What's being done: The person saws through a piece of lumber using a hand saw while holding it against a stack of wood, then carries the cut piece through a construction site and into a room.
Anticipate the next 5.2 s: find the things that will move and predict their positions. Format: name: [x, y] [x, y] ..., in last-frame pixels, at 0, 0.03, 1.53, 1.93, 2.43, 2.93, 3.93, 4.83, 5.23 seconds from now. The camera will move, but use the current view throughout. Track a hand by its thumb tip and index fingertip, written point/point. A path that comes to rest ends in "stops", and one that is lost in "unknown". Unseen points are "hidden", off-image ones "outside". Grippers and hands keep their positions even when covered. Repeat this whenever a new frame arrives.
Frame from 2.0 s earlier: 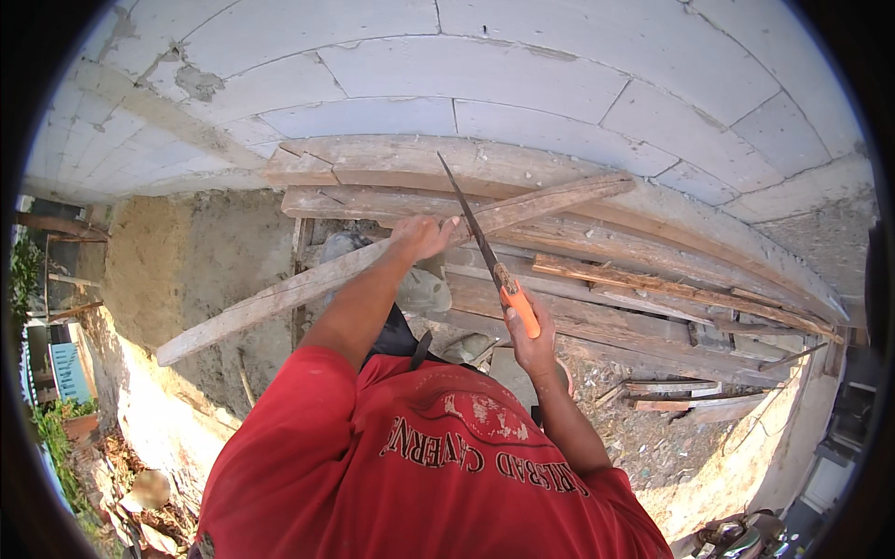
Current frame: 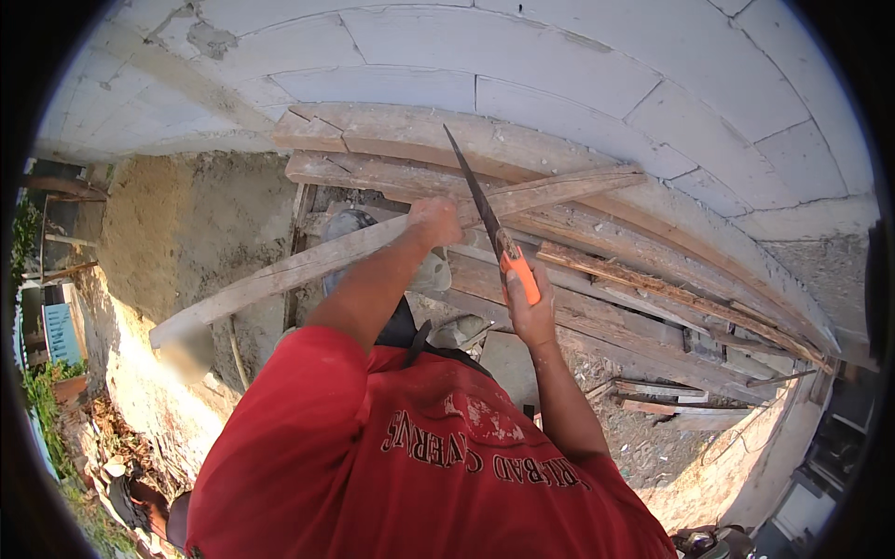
hand saw with orange handle: [495, 231] [500, 250] [504, 275] [507, 294] [498, 259] [481, 220] [477, 204] [509, 228] [519, 258]
long narrow wooden plank: [392, 233] [391, 233] [389, 222] [392, 218] [388, 221] [391, 218] [390, 220] [407, 210] [406, 213]
left hand: [460, 233]/[451, 207] [458, 232]/[449, 205] [451, 229]/[447, 193] [451, 227]/[440, 193] [451, 227]/[443, 197] [450, 223]/[444, 190] [450, 224]/[441, 199] [475, 212]/[459, 192] [491, 194]/[450, 197]
right hand: [516, 281]/[517, 275] [520, 299]/[522, 291] [520, 329]/[527, 311] [520, 341]/[529, 321] [512, 304]/[518, 290] [499, 275]/[505, 264] [493, 254]/[502, 241] [512, 281]/[525, 264] [528, 313]/[539, 295]

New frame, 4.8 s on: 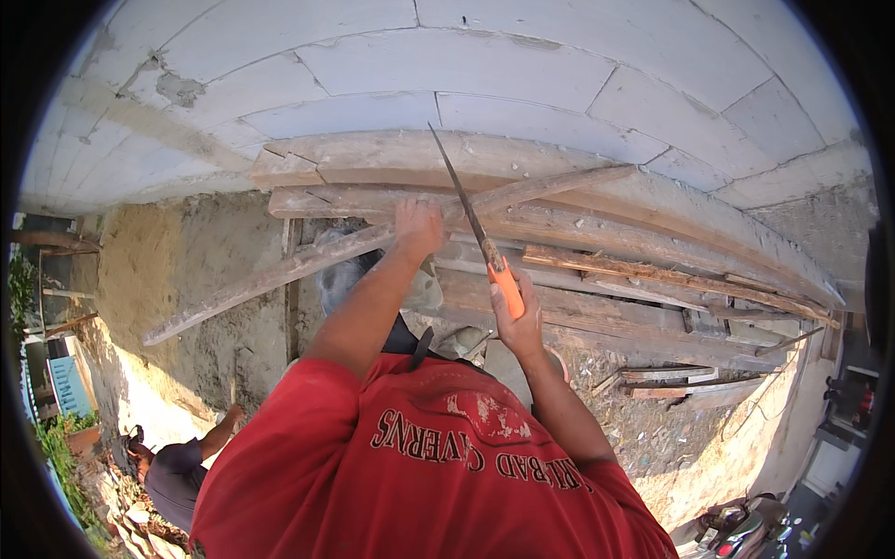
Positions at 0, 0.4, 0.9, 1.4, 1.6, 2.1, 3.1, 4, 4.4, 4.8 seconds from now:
hand saw with orange handle: [481, 238] [495, 266] [501, 296] [501, 301] [470, 224] [460, 207] [450, 238] [454, 253] [473, 288] [484, 311]
long narrow wooden plank: [383, 235] [383, 238] [383, 233] [383, 240] [379, 233] [379, 225] [403, 210] [363, 254] [366, 260] [355, 257]
left hand: [450, 227]/[432, 209] [461, 206]/[424, 215] [450, 209]/[415, 220] [452, 210]/[418, 217] [453, 209]/[417, 216] [435, 222]/[409, 208] [394, 229]/[384, 216] [411, 250]/[396, 238] [416, 255]/[404, 240] [419, 249]/[401, 235]
right hand: [491, 289]/[502, 270] [512, 318]/[521, 299] [518, 346]/[522, 323] [510, 344]/[520, 319] [483, 268]/[496, 249] [474, 245]/[480, 235] [450, 284]/[462, 261] [472, 307]/[480, 289] [488, 327]/[496, 310] [501, 340]/[506, 321]

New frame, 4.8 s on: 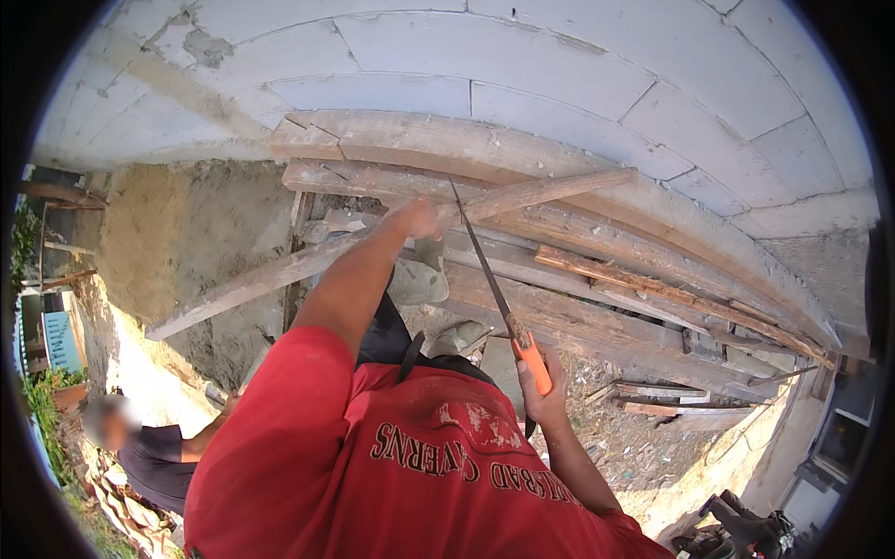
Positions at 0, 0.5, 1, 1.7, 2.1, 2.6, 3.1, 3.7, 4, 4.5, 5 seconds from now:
hand saw with orange handle: [503, 307] [489, 302] [537, 309] [526, 302] [516, 303] [509, 276] [482, 204] [518, 292] [485, 213] [487, 240] [509, 283]
long narrow wooden plank: [375, 236] [387, 226] [396, 233] [403, 238] [393, 232] [385, 232] [394, 225] [384, 228] [379, 232] [372, 232] [379, 226]
left hand: [441, 237]/[425, 221] [448, 235]/[432, 219] [455, 230]/[450, 206] [478, 230]/[453, 212] [450, 240]/[448, 207] [446, 233]/[448, 205] [454, 218]/[449, 194] [456, 226]/[454, 225] [454, 222]/[450, 221] [447, 227]/[444, 230] [455, 223]/[452, 227]
right hand: [516, 339]/[523, 321] [512, 358]/[513, 339] [553, 360]/[558, 339] [536, 345]/[544, 326] [530, 344]/[537, 323] [528, 319]/[533, 307] [496, 242]/[507, 234] [540, 343]/[543, 325] [512, 258]/[512, 251] [515, 293]/[515, 279] [528, 328]/[529, 313]

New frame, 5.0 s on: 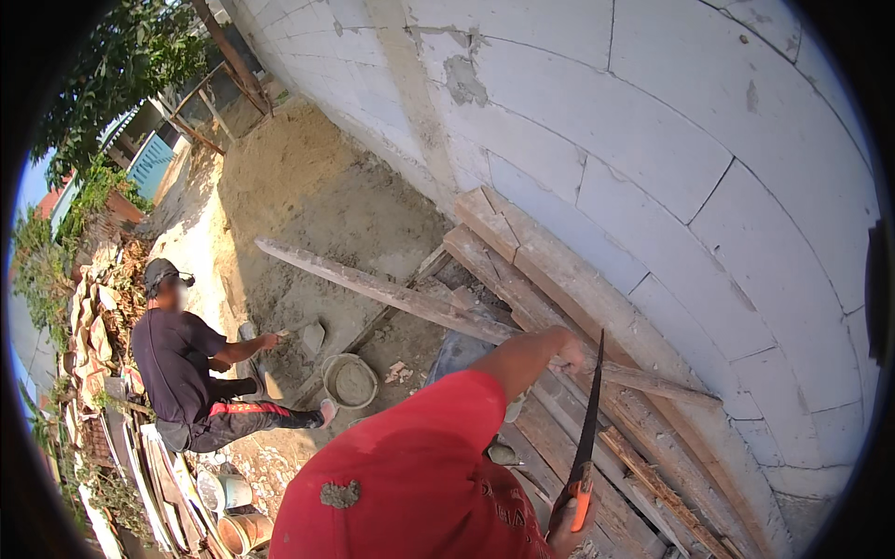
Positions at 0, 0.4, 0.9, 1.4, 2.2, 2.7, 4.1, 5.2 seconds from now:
hand saw with orange handle: [585, 447] [597, 421] [596, 434] [609, 367] [606, 435] [608, 428] [608, 410] [603, 425]
long narrow wooden plank: [503, 335] [504, 340] [514, 344] [540, 344] [550, 343] [553, 346] [557, 352] [529, 356]
left hand: [563, 371]/[559, 373] [573, 379]/[569, 374] [569, 367]/[572, 354] [565, 376]/[575, 347] [568, 375]/[577, 345] [567, 374]/[575, 343] [573, 384]/[592, 346] [570, 383]/[577, 364]
right hand: [578, 487]/[583, 476] [593, 468]/[595, 456] [590, 484]/[594, 477] [596, 414]/[605, 408] [587, 469]/[595, 459] [588, 461]/[593, 453] [590, 430]/[603, 424] [586, 467]/[599, 460]

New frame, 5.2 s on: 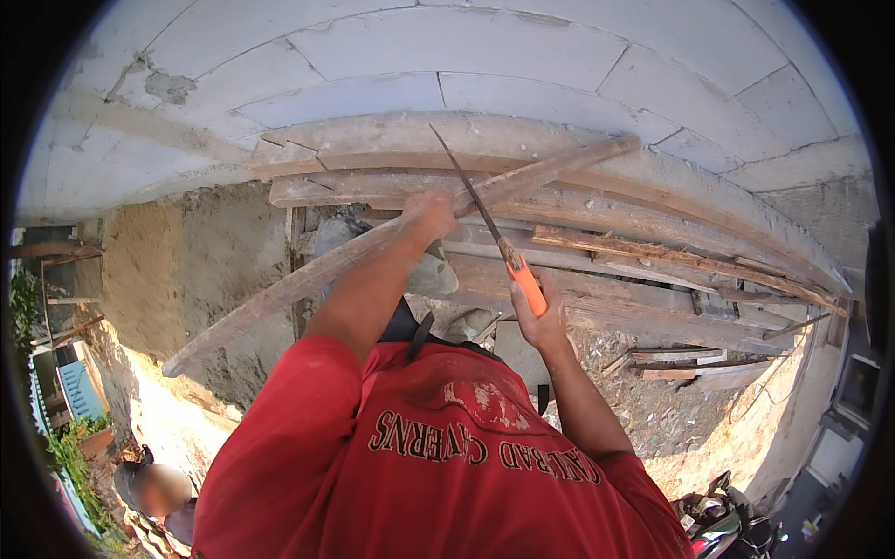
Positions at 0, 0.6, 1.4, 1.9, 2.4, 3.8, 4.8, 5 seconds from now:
hand saw with orange handle: [499, 240] [487, 212] [557, 329] [515, 262] [522, 255] [548, 300] [534, 326] [493, 247]
long narrow wooden plank: [392, 233] [393, 235] [402, 242] [398, 244] [391, 241] [413, 230] [408, 228] [399, 220]
left hand: [447, 225]/[442, 203] [451, 225]/[448, 206] [457, 223]/[456, 195] [448, 226]/[445, 211] [442, 228]/[439, 208] [438, 235]/[429, 214] [420, 238]/[411, 213] [417, 229]/[410, 202]
right hand: [515, 292]/[526, 275] [509, 256]/[518, 246] [562, 379]/[574, 350] [526, 311]/[534, 287] [525, 303]/[534, 277] [517, 321]/[525, 300] [505, 340]/[512, 316] [472, 265]/[482, 248]

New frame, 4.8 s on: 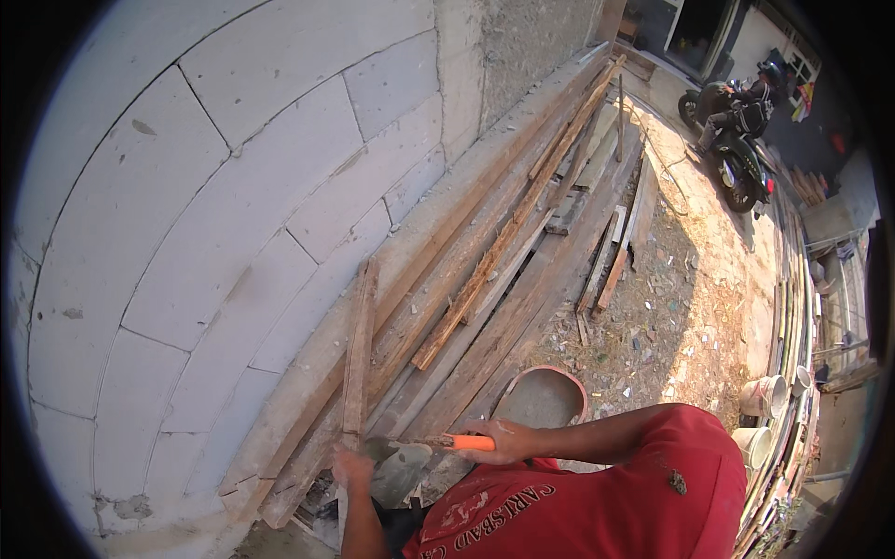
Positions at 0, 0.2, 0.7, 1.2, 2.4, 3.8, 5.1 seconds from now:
hand saw with orange handle: [427, 443] [357, 434] [356, 433] [385, 436] [460, 306] [413, 227] [413, 227]
long narrow wooden plank: [348, 461] [338, 464] [340, 467] [347, 480] [327, 502] [449, 486] [542, 524]
left hand: [361, 458]/[339, 451] [352, 456]/[330, 448] [355, 449]/[350, 443] [374, 463]/[353, 454] [344, 512]/[309, 508] outside/[373, 558] [543, 534]/[512, 536]
right hand: [449, 456]/[440, 437] [384, 446]/[381, 428] [376, 450]/[372, 431] [412, 459]/[404, 438] [505, 341]/[499, 335] [514, 410]/[499, 409] [558, 507]/[543, 518]

